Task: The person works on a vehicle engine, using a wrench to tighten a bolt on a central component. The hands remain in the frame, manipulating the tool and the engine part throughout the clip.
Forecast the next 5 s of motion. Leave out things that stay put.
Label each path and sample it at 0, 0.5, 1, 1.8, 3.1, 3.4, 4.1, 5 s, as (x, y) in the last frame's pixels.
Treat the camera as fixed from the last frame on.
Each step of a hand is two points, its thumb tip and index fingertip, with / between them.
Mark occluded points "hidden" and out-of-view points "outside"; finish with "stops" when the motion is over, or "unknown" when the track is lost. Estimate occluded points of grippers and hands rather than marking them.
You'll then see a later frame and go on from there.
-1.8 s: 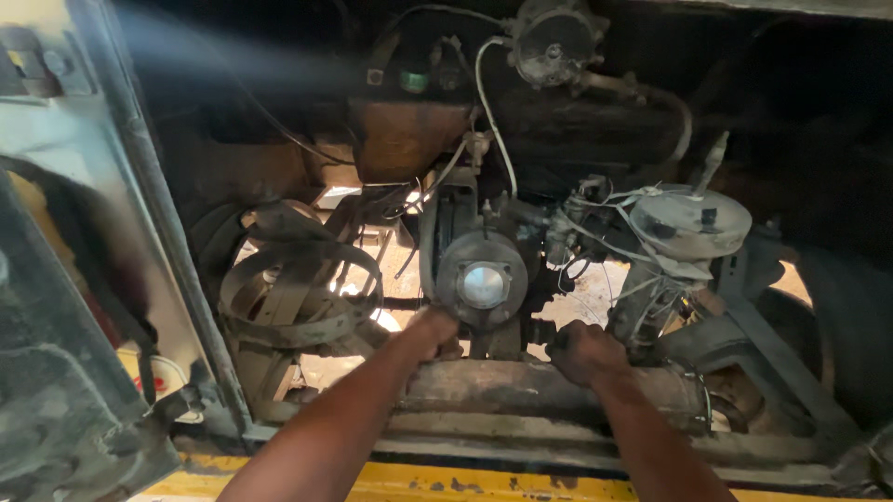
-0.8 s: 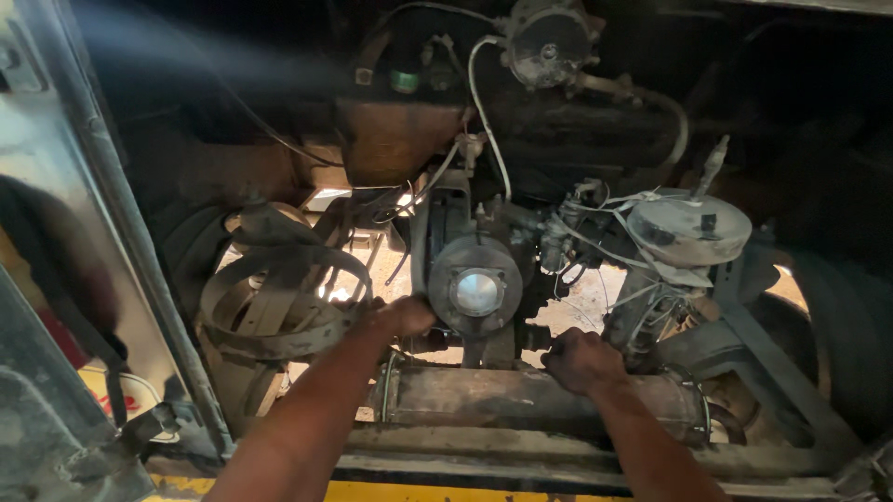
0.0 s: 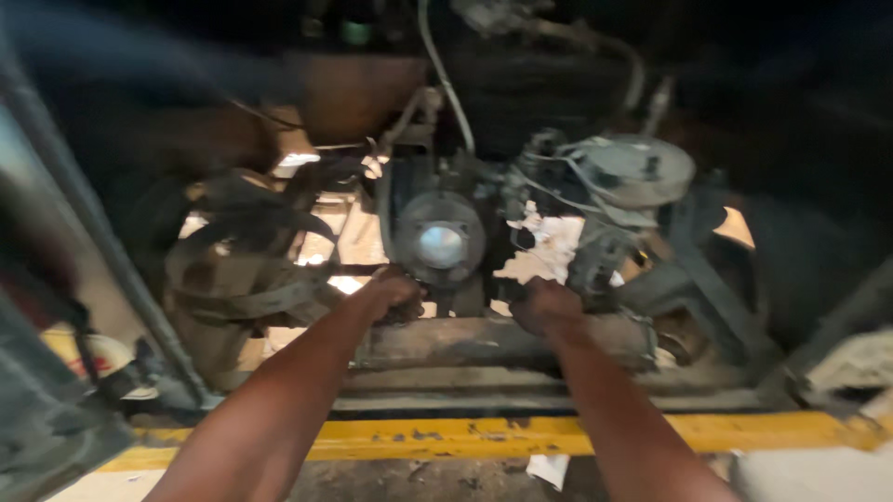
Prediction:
left hand: (427, 291)/(425, 300) (417, 293)/(417, 294) (409, 274)/(399, 262) (425, 284)/(430, 291) (412, 297)/(409, 291) (432, 282)/(434, 289) (409, 279)/(408, 269) (429, 293)/(422, 290)

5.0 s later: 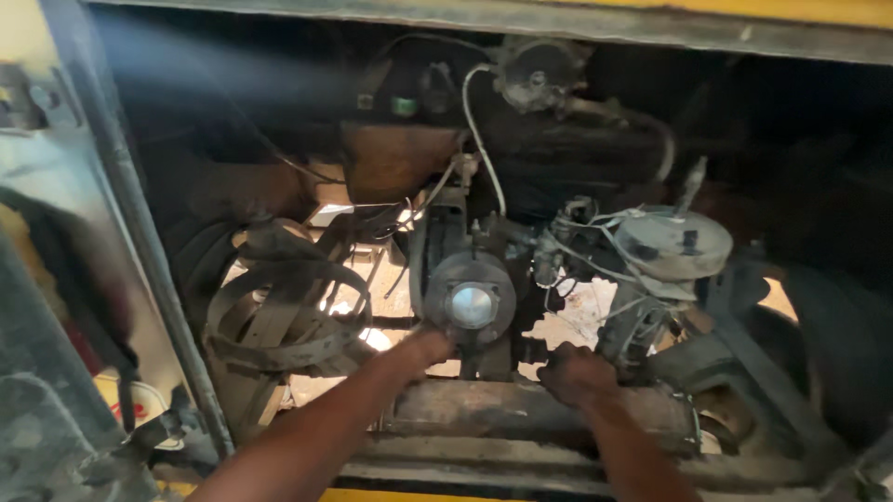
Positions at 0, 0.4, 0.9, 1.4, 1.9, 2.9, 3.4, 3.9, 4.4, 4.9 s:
left hand: (453, 352)/(446, 348) (445, 346)/(443, 345) (434, 336)/(431, 319) (445, 347)/(432, 338) (460, 346)/(442, 335) (436, 338)/(426, 334) (436, 337)/(430, 320) (466, 364)/(456, 362) (428, 343)/(422, 330) (439, 346)/(430, 334)

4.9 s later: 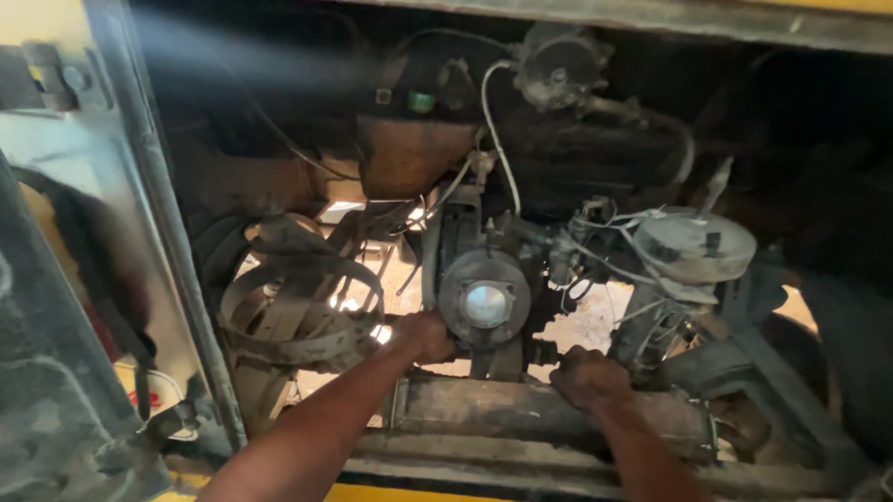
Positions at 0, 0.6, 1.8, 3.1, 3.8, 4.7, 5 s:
left hand: (450, 344)/(441, 332) (467, 357)/(459, 351) (445, 350)/(440, 337) (461, 349)/(450, 347) (434, 337)/(437, 329) (437, 335)/(433, 340) (445, 324)/(433, 320)

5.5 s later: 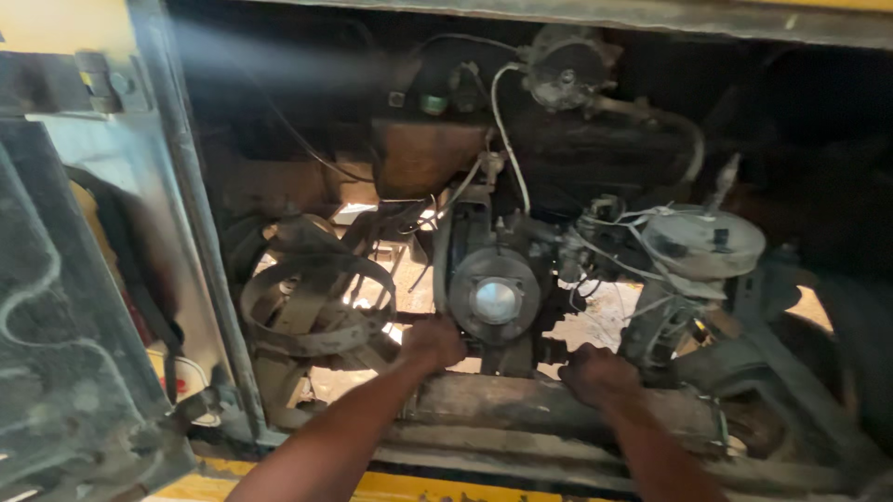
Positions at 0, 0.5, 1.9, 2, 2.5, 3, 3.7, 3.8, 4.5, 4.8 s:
metal wrench: hidden hidden (462, 337) (463, 340) hidden hidden (470, 342) (468, 343) (452, 351) (426, 337)
left hand: (459, 346)/(447, 341) (488, 356)/(481, 354) (454, 327)/(448, 328) (455, 331)/(448, 331) (480, 351)/(468, 348) (463, 337)/(451, 331) (460, 342)/(451, 340) (466, 343)/(456, 340) (437, 341)/(433, 347) (425, 344)/(432, 348)
right hand: (561, 369)/(577, 358) (559, 354)/(575, 360) (564, 371)/(579, 358) (566, 372)/(580, 361) (559, 368)/(575, 358) (563, 368)/(579, 361) (567, 369)/(580, 358) (565, 367)/(578, 355) (486, 390)/(493, 367) (438, 366)/(437, 354)

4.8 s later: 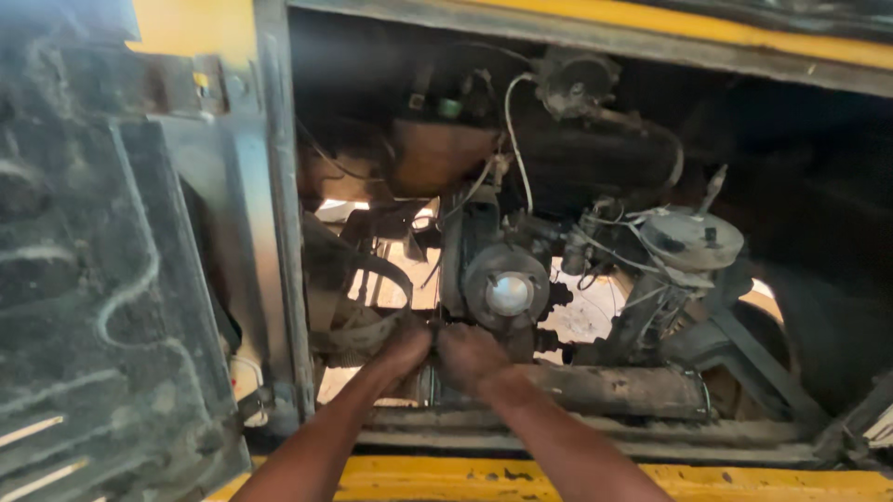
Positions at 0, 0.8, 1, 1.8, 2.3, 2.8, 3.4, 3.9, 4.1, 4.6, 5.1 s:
metal wrench: (434, 329) (428, 327) (415, 314) hidden hidden (416, 314) (420, 320) (423, 323) hidden hidden hidden
left hand: (432, 337)/(438, 340) (425, 382)/(421, 394) (431, 392)/(424, 403) (435, 389)/(434, 388) (444, 389)/(432, 399) (432, 386)/(427, 391) (441, 393)/(429, 397) (441, 396)/(419, 373) (445, 392)/(439, 391) (439, 388)/(427, 387) (444, 390)/(436, 391)
right hand: (449, 357)/(446, 345) (429, 340)/(430, 332) (416, 327)/(419, 315) (437, 340)/(436, 332) (477, 362)/(457, 343) (420, 328)/(420, 310) (422, 333)/(414, 316) (421, 337)/(427, 327) (425, 335)/(429, 323) (431, 336)/(438, 337) (484, 366)/(473, 353)

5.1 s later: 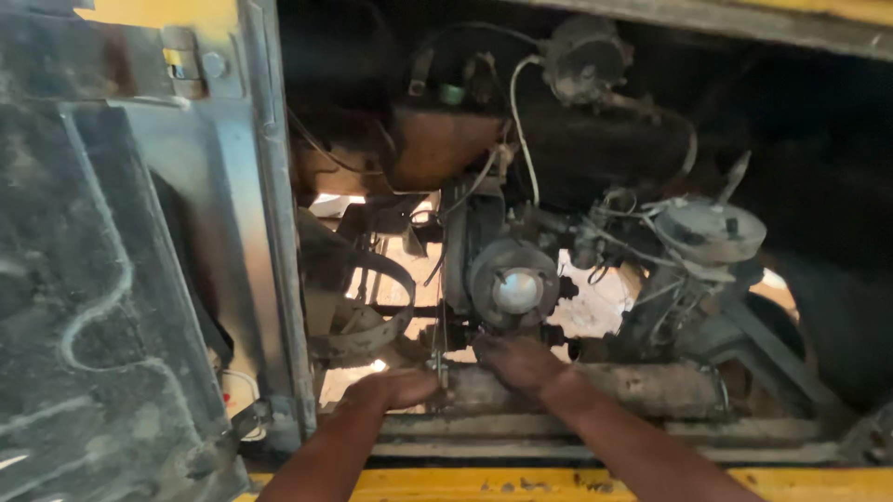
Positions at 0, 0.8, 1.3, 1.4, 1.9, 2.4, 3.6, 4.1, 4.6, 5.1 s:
metal wrench: hidden (423, 321) (423, 320) (423, 317) hidden hidden (459, 303) (470, 329) hidden hidden
left hand: (451, 391)/(442, 391) (444, 380)/(437, 387) (445, 392)/(422, 370) (443, 387)/(424, 369) (440, 386)/(433, 390) (447, 382)/(437, 386) (463, 322)/(457, 329) (454, 335)/(448, 328) (457, 332)/(450, 326) (461, 335)/(452, 328)
right hand: (490, 364)/(479, 350) (423, 336)/(417, 316) (424, 340)/(421, 315) (424, 336)/(423, 315) (428, 316)/(431, 315) (454, 341)/(453, 335) (562, 372)/(554, 345) (581, 350)/(587, 346) (585, 349)/(589, 337) (583, 355)/(584, 339)

